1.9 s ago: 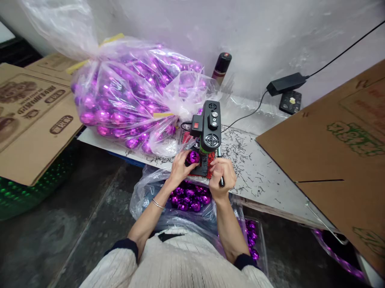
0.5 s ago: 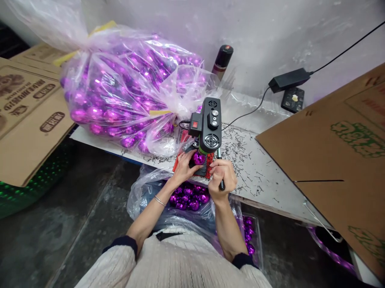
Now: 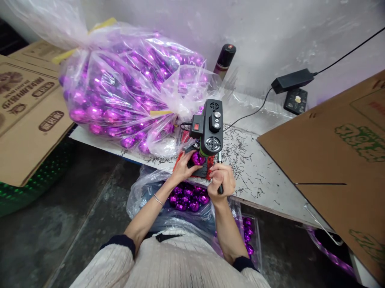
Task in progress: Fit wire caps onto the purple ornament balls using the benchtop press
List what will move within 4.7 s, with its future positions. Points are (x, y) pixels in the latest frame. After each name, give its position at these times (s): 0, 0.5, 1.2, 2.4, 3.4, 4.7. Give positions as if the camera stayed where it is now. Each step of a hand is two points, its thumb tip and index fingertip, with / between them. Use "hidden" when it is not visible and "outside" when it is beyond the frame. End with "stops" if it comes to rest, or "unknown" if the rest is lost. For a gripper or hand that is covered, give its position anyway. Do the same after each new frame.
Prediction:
press lever with black handle: (220, 186) (218, 185) (217, 184) (221, 184) (224, 183) (229, 182)
purple ornament ball: hidden hidden hidden hidden (180, 154) (198, 159)
right hand: (216, 173)/(209, 176) (214, 176)/(207, 177) (213, 176)/(206, 177) (219, 170)/(209, 177) (221, 168)/(212, 176) (224, 166)/(214, 174)

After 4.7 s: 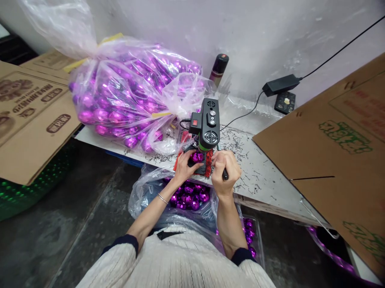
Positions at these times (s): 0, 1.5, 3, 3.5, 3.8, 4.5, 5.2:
press lever with black handle: (224, 171) (214, 178) (219, 174) (220, 175) (225, 170) (223, 173) (215, 177)
purple ornament ball: hidden hidden (167, 138) (180, 150) (178, 146) (194, 154) (197, 158)
left hand: (202, 163)/(196, 151) (201, 160)/(197, 150) (169, 143)/(167, 130) (183, 153)/(179, 143) (178, 148)/(176, 141) (197, 160)/(192, 148) (201, 163)/(195, 150)
right hand: (220, 157)/(211, 165) (213, 168)/(205, 172) (216, 162)/(208, 170) (216, 162)/(209, 170) (221, 155)/(212, 165) (218, 160)/(210, 167) (212, 169)/(205, 171)

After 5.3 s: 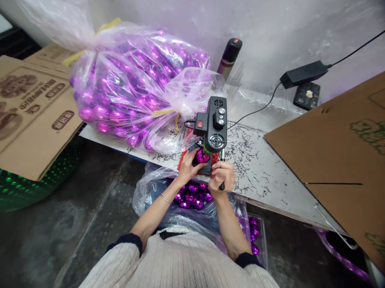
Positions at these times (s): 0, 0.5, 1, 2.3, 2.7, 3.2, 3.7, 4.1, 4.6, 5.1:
press lever with black handle: (222, 182) (219, 182) (234, 178) (226, 182) (226, 181) (226, 181) (226, 181) (225, 181) (224, 182) (233, 179)
purple ornament ball: (202, 157) (202, 156) (194, 164) hidden hidden hidden hidden hidden hidden hidden
purple ornament ball: hidden hidden hidden hidden (188, 133) (190, 135) (179, 154) (193, 153) (196, 154) (201, 155)
left hand: (206, 163)/(200, 149) (205, 162)/(200, 149) (199, 173)/(192, 156) unknown
right hand: (218, 174)/(211, 174) (217, 174)/(209, 175) (232, 159)/(220, 171) (222, 167)/(213, 175) (224, 167)/(214, 175) (224, 168)/(214, 175) (224, 168)/(214, 174) (223, 168)/(213, 175) (221, 169)/(212, 174) (228, 163)/(218, 171)

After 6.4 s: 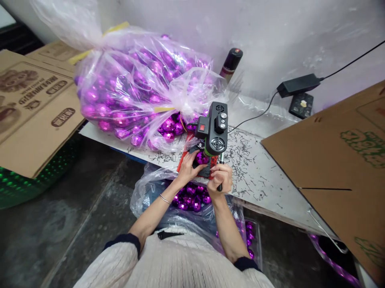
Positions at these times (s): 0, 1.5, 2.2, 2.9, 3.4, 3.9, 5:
purple ornament ball: hidden (181, 127) (190, 158) (199, 157) (202, 159) (202, 159) hidden
left hand: (205, 164)/(200, 151) (187, 131)/(179, 120) (188, 154)/(186, 148) (202, 163)/(196, 150) (205, 165)/(201, 150) (205, 165)/(201, 151) (195, 192)/(192, 173)
right hand: (218, 175)/(210, 176) (224, 169)/(213, 177) (222, 169)/(214, 177) (222, 170)/(213, 175) (222, 171)/(214, 176) (218, 175)/(211, 176) (224, 169)/(214, 175)

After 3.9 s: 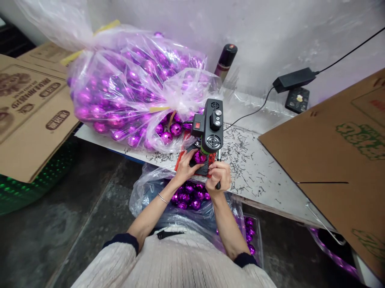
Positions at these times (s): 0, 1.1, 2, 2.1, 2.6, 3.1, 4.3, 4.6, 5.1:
purple ornament ball: hidden hidden (181, 133) (182, 132) (184, 155) (197, 155) stops
left hand: (203, 164)/(198, 150) (194, 191)/(190, 172) (184, 135)/(184, 128) (185, 135)/(182, 124) (182, 154)/(181, 148) (200, 162)/(195, 149) (202, 164)/(198, 150) stops
right hand: (214, 173)/(208, 174) (220, 167)/(210, 173) (218, 168)/(210, 175) (219, 168)/(210, 175) (220, 167)/(211, 174) (218, 167)/(210, 174) (215, 172)/(208, 174) stops

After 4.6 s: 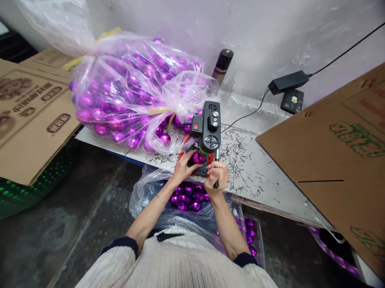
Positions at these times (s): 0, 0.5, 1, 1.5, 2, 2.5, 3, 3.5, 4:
press lever with black handle: (216, 181) (214, 177) (223, 176) (222, 177) (221, 176) (223, 176) (232, 170) (228, 174) (219, 180)
purple ornament ball: (199, 158) (199, 157) (187, 195) hidden hidden hidden hidden hidden hidden
purple ornament ball: (165, 140) (165, 140) (165, 140) (170, 142) (179, 155) (178, 153) (185, 152) (197, 159) (199, 158)
left hand: (202, 164)/(198, 151) (201, 163)/(198, 150) (189, 181)/(186, 166) (174, 145)/(168, 136) (178, 153)/(178, 148) (174, 151)/(178, 149) (187, 152)/(181, 146) (202, 164)/(197, 153) (203, 165)/(197, 152)
right hand: (213, 172)/(207, 173) (213, 172)/(205, 175) (219, 165)/(210, 173) (218, 167)/(209, 175) (218, 166)/(209, 174) (219, 166)/(210, 173) (224, 158)/(215, 168) (222, 162)/(214, 171) (216, 169)/(208, 173)

